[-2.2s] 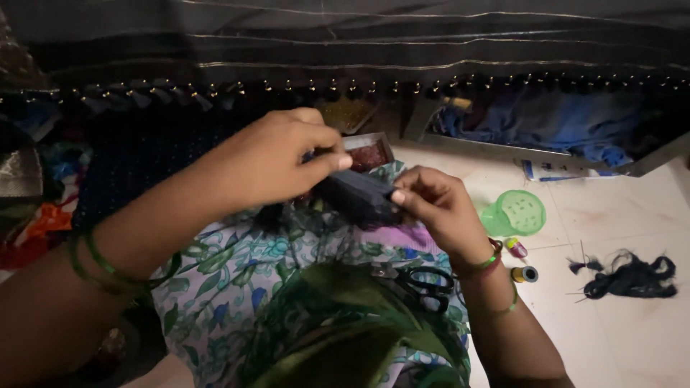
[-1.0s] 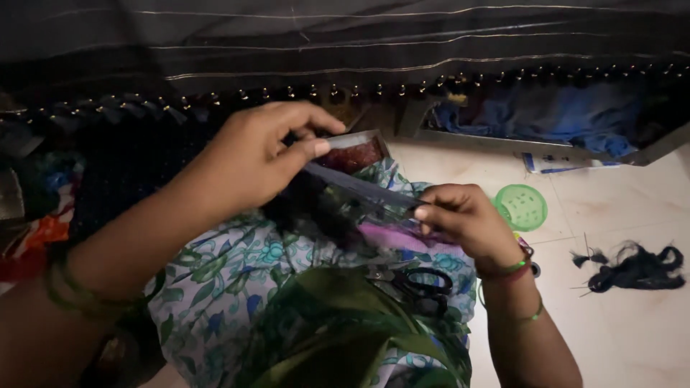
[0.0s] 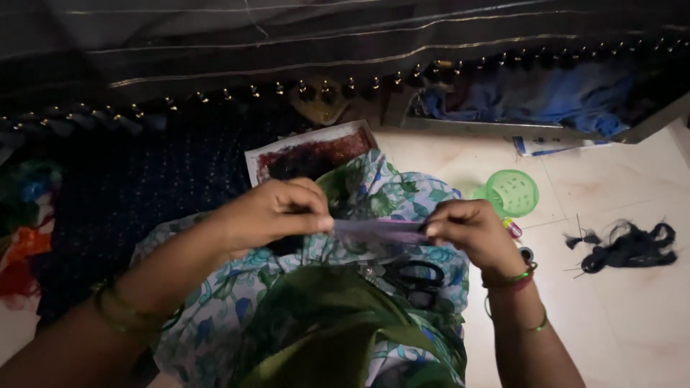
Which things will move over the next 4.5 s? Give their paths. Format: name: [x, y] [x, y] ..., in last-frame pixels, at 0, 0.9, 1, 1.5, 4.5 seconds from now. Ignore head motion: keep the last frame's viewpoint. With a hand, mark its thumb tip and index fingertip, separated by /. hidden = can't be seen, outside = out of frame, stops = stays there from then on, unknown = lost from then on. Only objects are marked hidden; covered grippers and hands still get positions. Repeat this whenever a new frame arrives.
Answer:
thick black thread bundle: [377, 230] [354, 237] [353, 235] [351, 180] [414, 181]
left hand: [329, 227]/[328, 231] [324, 237]/[318, 256] [314, 235]/[309, 257] [322, 189]/[325, 201] [169, 320]/[136, 307]
right hand: [429, 229]/[427, 231] [380, 245]/[378, 247] [392, 237]/[391, 242] [383, 150]/[387, 149] [427, 187]/[416, 193]

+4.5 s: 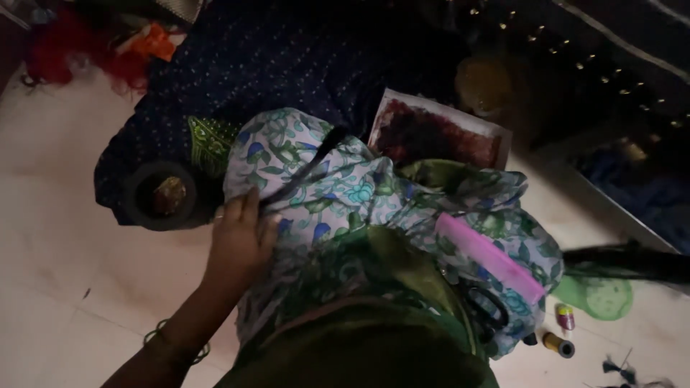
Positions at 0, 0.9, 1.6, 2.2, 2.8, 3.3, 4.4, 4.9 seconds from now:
thick black thread bundle: [625, 264] [549, 250] [526, 226] [566, 222] [579, 227] [519, 237] [491, 219] [475, 206]
thin black thread strand: [304, 172] [546, 237] stops
left hand: [277, 219]/[255, 190] [490, 243]/[470, 234] [562, 201]/[538, 174] [552, 214]/[545, 192] [522, 193]/[513, 183] [549, 234]/[536, 223] [456, 204]/[445, 207] [464, 178]/[454, 184]
right hand: [642, 281]/[617, 275] [648, 285]/[618, 295] [554, 230]/[551, 218] [605, 249]/[600, 245] [661, 280]/[650, 278] [521, 244]/[512, 245] [536, 236]/[528, 242] [528, 212]/[530, 219]

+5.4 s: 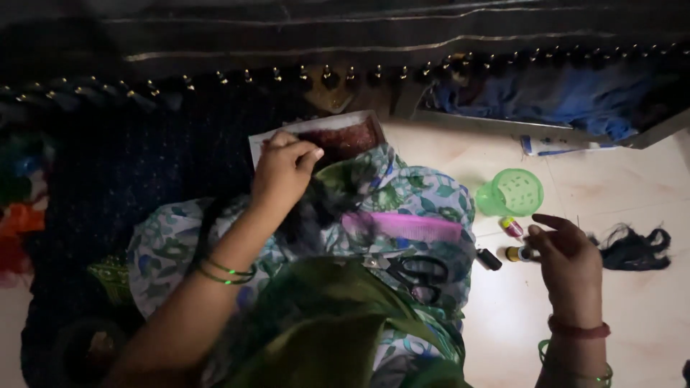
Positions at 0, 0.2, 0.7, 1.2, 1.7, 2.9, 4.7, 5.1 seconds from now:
thick black thread bundle: [323, 205] [335, 193] [360, 172] [390, 176] [410, 172] [375, 223] [383, 181] [413, 167]
left hand: [318, 151]/[314, 151] [338, 152]/[334, 147] [349, 152]/[349, 127] [369, 139]/[372, 121] [353, 161]/[352, 160] [320, 227]/[319, 241] [148, 122]/[157, 122] [170, 111]/[173, 111]
right hand: [530, 228]/[533, 217] [456, 199]/[455, 182] [387, 171]/[377, 156] [425, 175]/[415, 177] [469, 182]/[464, 187] [432, 220]/[431, 225] [568, 165]/[561, 176] [598, 160]/[591, 176]

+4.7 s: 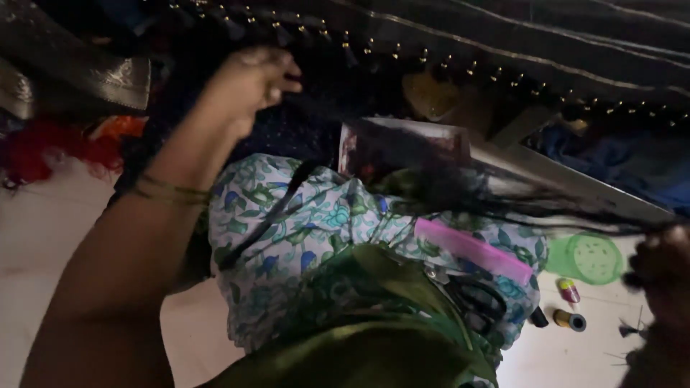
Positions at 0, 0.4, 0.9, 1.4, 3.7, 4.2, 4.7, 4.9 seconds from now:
thick black thread bundle: [474, 194] [507, 191] [504, 196] [575, 226] hidden hidden [441, 185] [420, 205]
left hand: [287, 59]/[293, 63] [301, 57]/[304, 58] [334, 106]/[334, 111] [462, 252]/[461, 269] unknown
right hand: [674, 249]/[660, 258] outside outside outside unknown

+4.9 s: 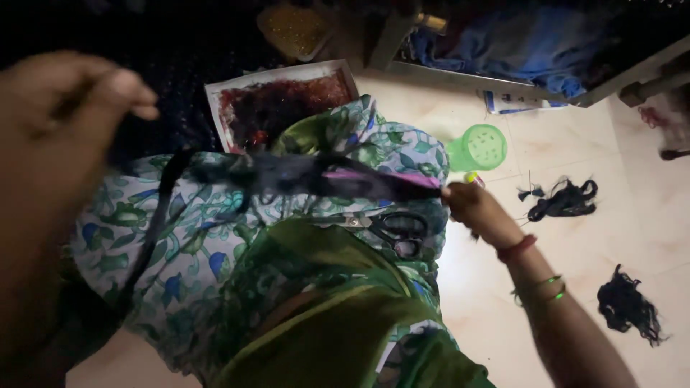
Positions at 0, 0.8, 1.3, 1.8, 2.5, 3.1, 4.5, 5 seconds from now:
thick black thread bundle: [334, 178] [257, 114] [351, 145] [378, 143] stops
thin black thread strand: hidden hidden hidden [375, 92] [244, 163] [198, 222] [199, 217] [183, 229]
black-handled scissors: [379, 228] [379, 228] [379, 228] [379, 228] [379, 228] [379, 228] [404, 223] [363, 215]
left hand: [132, 75]/[140, 93] [164, 27]/[165, 37] [101, 97]/[104, 110] [380, 45]/[372, 67] [112, 166]/[129, 185] [346, 188]/[339, 177] [309, 136]/[316, 140] [303, 150]/[307, 153]
right hand: [442, 191]/[445, 210] [233, 184]/[240, 177] [431, 161]/[434, 163] [435, 107]/[431, 75] [364, 154]/[360, 168] [353, 182]/[347, 187] [423, 274]/[417, 267] [374, 254]/[378, 249]

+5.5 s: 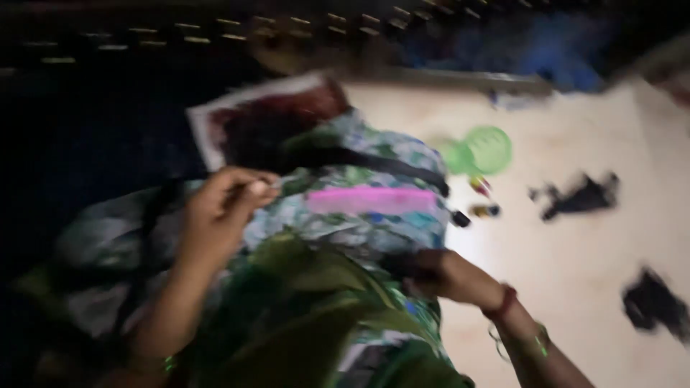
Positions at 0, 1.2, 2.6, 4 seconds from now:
thin black thread strand: [113, 275] [206, 238] [157, 266] [153, 263]
black-handled scissors: [390, 264] [384, 247] stops
left hand: [259, 185]/[263, 183] [312, 193]/[313, 191] [304, 221]/[309, 213] [306, 229]/[305, 225]
right hand: [414, 287]/[400, 265] [460, 159]/[465, 162] [334, 236]/[331, 226] [322, 242]/[321, 234]

